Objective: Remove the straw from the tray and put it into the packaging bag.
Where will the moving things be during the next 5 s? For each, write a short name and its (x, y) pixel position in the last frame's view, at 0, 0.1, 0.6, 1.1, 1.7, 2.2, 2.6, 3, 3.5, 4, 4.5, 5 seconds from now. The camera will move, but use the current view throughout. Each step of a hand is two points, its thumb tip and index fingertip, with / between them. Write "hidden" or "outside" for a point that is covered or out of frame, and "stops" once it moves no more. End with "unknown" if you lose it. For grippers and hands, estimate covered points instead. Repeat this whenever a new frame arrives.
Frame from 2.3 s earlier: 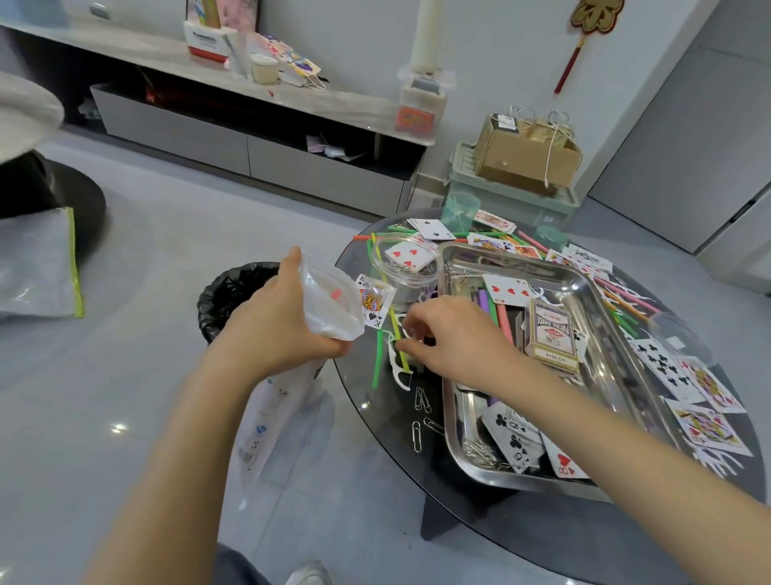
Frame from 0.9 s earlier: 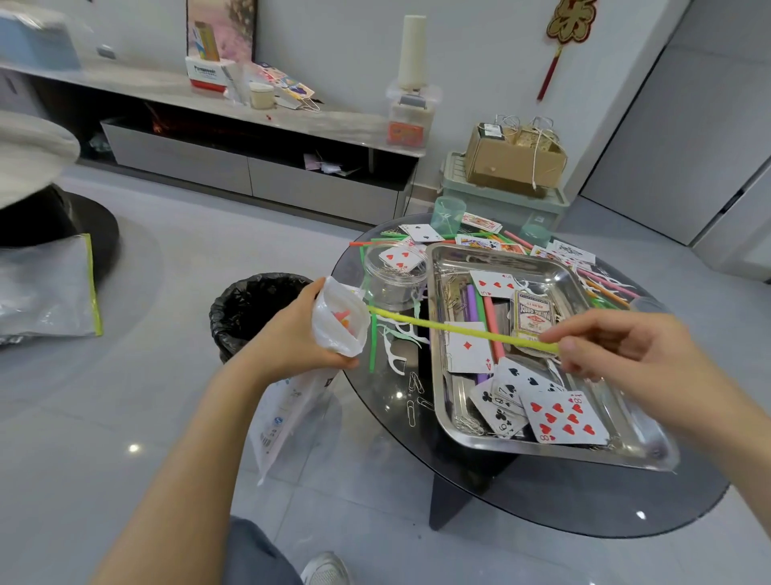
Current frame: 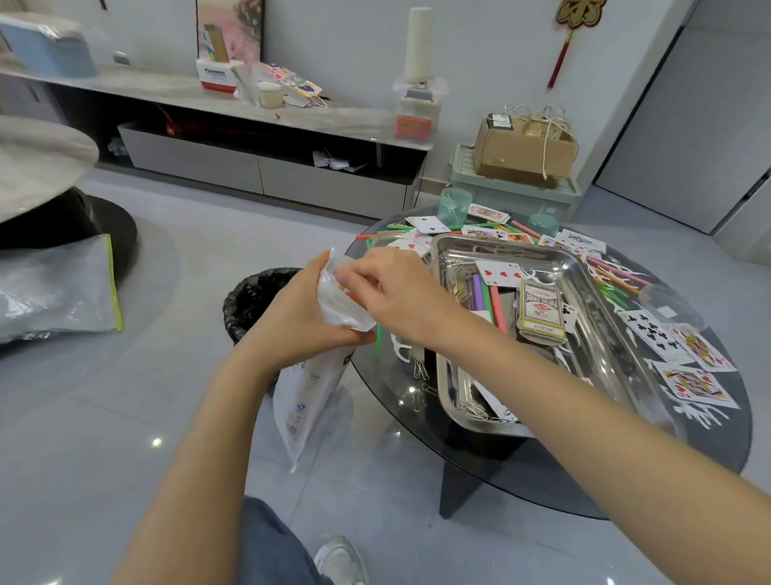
white plastic straw packaging bag: (313, 368) (301, 369) (290, 370) (311, 369) (318, 372) (330, 378) (346, 391) (366, 399) (398, 409) (377, 387) (368, 388) (373, 395)
thin yellow straw: (345, 292) (335, 290) (323, 300) (339, 302) (357, 305) (357, 315) (385, 326) (405, 332) hidden hidden hidden hidden
thin green straw: (379, 338) (379, 338) (376, 300) (415, 322) (496, 345) (479, 234) (541, 223) (549, 231) (472, 316) (447, 291) (441, 293) (447, 296)
ace of diamonds card: (482, 318) (482, 318) (482, 318) (482, 318) (482, 318) (482, 318) (482, 318) (482, 318) (482, 318) (473, 334) (501, 329) (595, 372)
left hand: (377, 335)/(344, 257) (364, 333)/(330, 258) (345, 344)/(305, 262) (364, 340)/(356, 292) (370, 351)/(364, 287) (374, 362)/(357, 268) (408, 379)/(400, 273) (432, 395)/(412, 266) (489, 374)/(459, 264) (458, 341)/(417, 252) (451, 343)/(405, 251) (463, 350)/(416, 254)
right hand: (340, 270)/(343, 290) (353, 256)/(352, 258) (373, 331)/(389, 298) (439, 353)/(436, 329) (601, 366)/(585, 353) (518, 222)/(515, 225) (584, 174)/(562, 194) (546, 190)/(534, 207) (504, 262)/(493, 282) (457, 347)/(487, 309) (494, 330)/(508, 309) (557, 349)/(560, 335)

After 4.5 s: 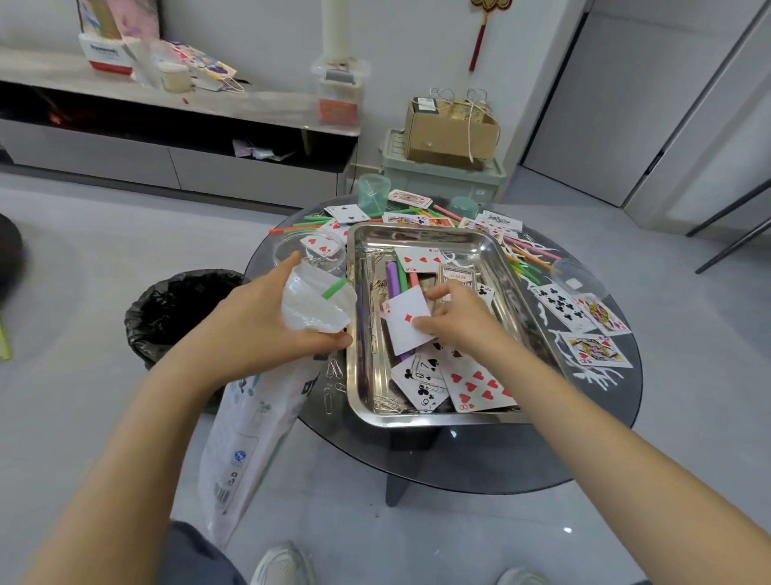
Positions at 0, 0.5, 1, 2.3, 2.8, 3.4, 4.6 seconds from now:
bunch of thick purple, green and pink straws: (401, 280) (401, 280) (406, 294) (406, 197) (384, 216) (368, 216) hidden
ace of diamonds card: (407, 318) (482, 355) (482, 367) stops
left hand: (350, 340)/(304, 244) (360, 346)/(316, 247) (349, 343)/(305, 248) (360, 344)/(320, 238) (354, 338)/(303, 237) (352, 344)/(307, 234) (379, 344)/(334, 235)
right hand: (411, 318)/(425, 295) (469, 331)/(473, 317) (404, 305)/(412, 304) (324, 235)/(332, 255) (338, 205)/(338, 237) (356, 144)/(357, 196) (396, 261)/(369, 256)

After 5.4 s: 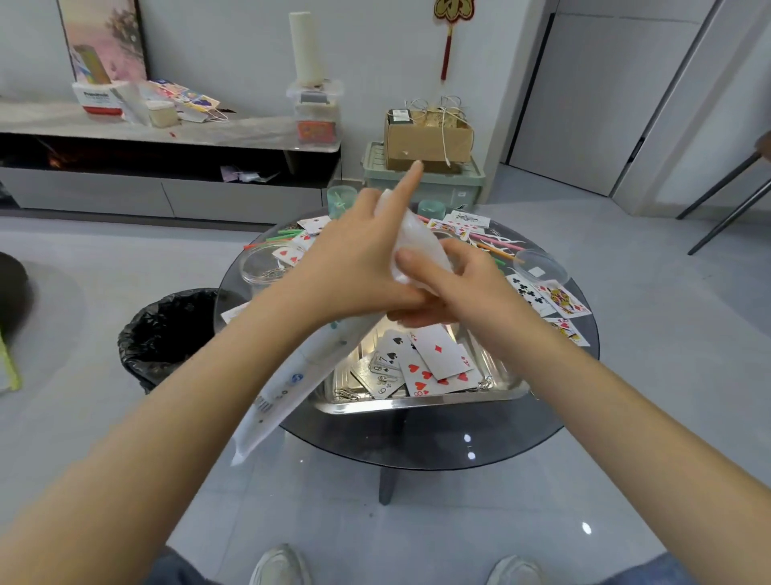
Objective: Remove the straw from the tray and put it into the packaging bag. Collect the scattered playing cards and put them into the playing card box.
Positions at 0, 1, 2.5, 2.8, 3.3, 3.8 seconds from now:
white plastic straw packaging bag: (331, 340) (441, 251) (436, 256) stops
ace of diamonds card: (438, 350) (438, 350) (467, 311) (485, 297) (496, 293) (489, 297)
eight of hearts card: (430, 375) (430, 375) (441, 341) (454, 325) (464, 320) (457, 325)
bunch of spade and club cards: (384, 364) (384, 364) (402, 363) (400, 348) (384, 306) (374, 314)
left hand: (437, 292)/(418, 159) (400, 326)/(387, 308) (412, 384)/(388, 341) (409, 358)/(401, 342) (388, 314)/(390, 294) (397, 298)/(393, 283)
right hand: (396, 256)/(402, 258) (517, 271)/(515, 263) (466, 315)/(471, 303) (483, 304)/(490, 293) (496, 300)/(501, 287) (489, 305)/(493, 294)

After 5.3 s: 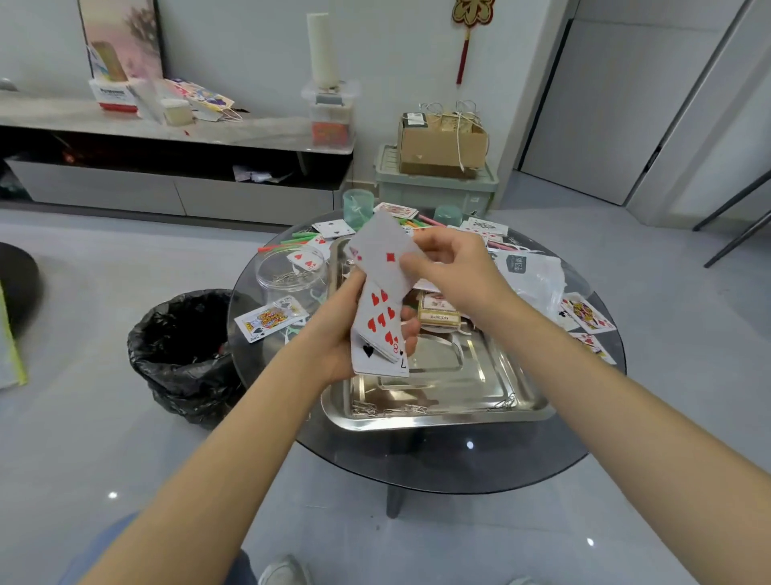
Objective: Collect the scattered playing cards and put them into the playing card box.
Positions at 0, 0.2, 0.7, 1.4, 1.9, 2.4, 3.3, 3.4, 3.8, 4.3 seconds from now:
ace of diamonds card: (389, 257) (396, 269) (365, 304) (502, 314) (513, 330) (521, 325) (449, 307) (454, 297) (484, 320) (490, 306)
eight of hearts card: (381, 318) (361, 326) hidden hidden hidden hidden hidden hidden hidden (469, 335)
bunch of spade and club cards: (376, 355) (354, 334) hidden hidden hidden hidden hidden hidden hidden (478, 347)
playing card box: (438, 311) (438, 311) (438, 311) (438, 311) (440, 306) (415, 324) (389, 305) (388, 299) (378, 297) (392, 315)
left hand: (379, 262)/(411, 296) (329, 255)/(384, 274) (320, 232)/(349, 266) (438, 283)/(411, 279) (467, 308)/(409, 278) (425, 297)/(423, 319) (389, 291)/(415, 289) (389, 288)/(413, 284) (415, 336)/(412, 275) (428, 371)/(431, 309)
right hand: (400, 254)/(399, 250) (411, 273)/(414, 260) (394, 291)/(385, 304) (507, 327)/(512, 306) (523, 338)/(528, 314) (526, 327)/(538, 290) (466, 311)/(446, 279) (469, 298)/(452, 266) (492, 329)/(483, 306) (495, 306)/(482, 289)

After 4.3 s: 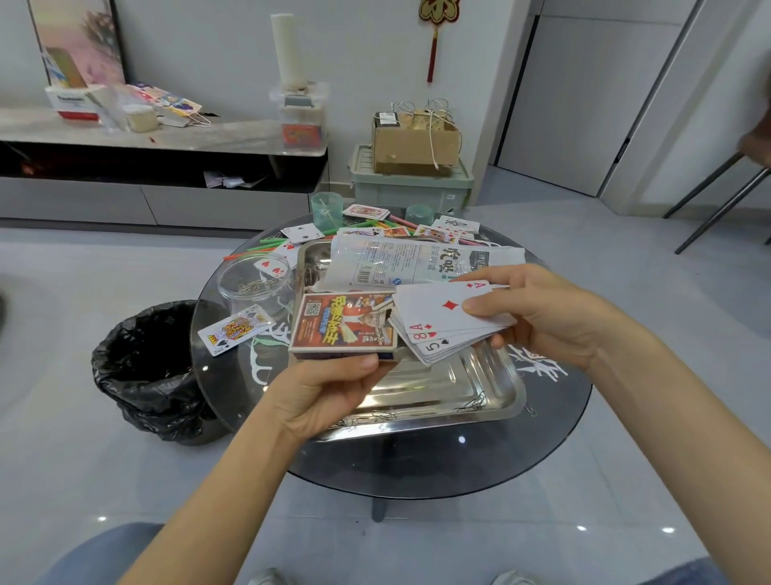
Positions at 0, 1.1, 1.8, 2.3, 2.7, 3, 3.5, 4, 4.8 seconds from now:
ace of diamonds card: (449, 308) (439, 309) (438, 322) (410, 307) hidden hidden hidden hidden hidden
playing card box: (345, 323) (341, 316) (345, 322) (351, 318) (343, 314) (367, 305) (404, 318) (396, 328) (397, 326)
left hand: (380, 380)/(387, 314) (384, 357)/(377, 304) (399, 369)/(397, 321) (404, 351)/(395, 311) (399, 336)/(394, 298) (412, 338)/(389, 289) (426, 361)/(393, 262) (415, 350)/(405, 304) (385, 313)/(400, 303)
right hand: (454, 308)/(442, 291) (445, 316)/(449, 283) (446, 323)/(433, 301) (429, 271)/(432, 264) (392, 292)/(387, 268) (418, 283)/(415, 259) (417, 269)/(395, 261) (420, 266)/(401, 265) (399, 321)/(402, 311)

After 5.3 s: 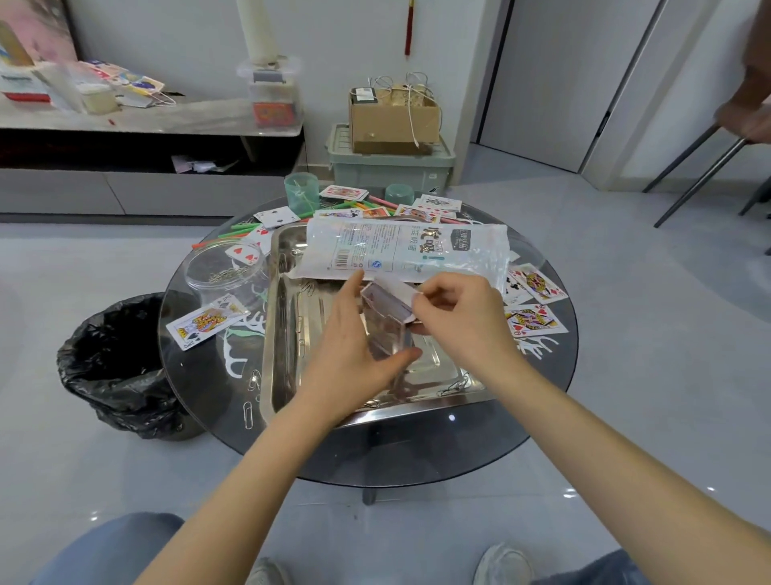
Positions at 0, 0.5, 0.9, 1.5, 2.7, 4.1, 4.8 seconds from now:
playing card box: (388, 320) (429, 300) (452, 309) (460, 310) (464, 309) (455, 307) (458, 313)
queen of hearts card: (534, 321) (534, 321) (535, 313) (555, 268) hidden hidden hidden
left hand: (417, 349)/(365, 271) (460, 330)/(423, 271) (471, 340)/(448, 278) (479, 345)/(456, 284) (500, 344)/(473, 286) (479, 331)/(467, 288) (477, 350)/(464, 272)
right hand: (417, 298)/(409, 307) (518, 287)/(530, 301) (503, 318)/(551, 311) (565, 271)/(578, 272) (488, 300)/(473, 298) (582, 302)/(586, 311) (558, 269)/(531, 257)

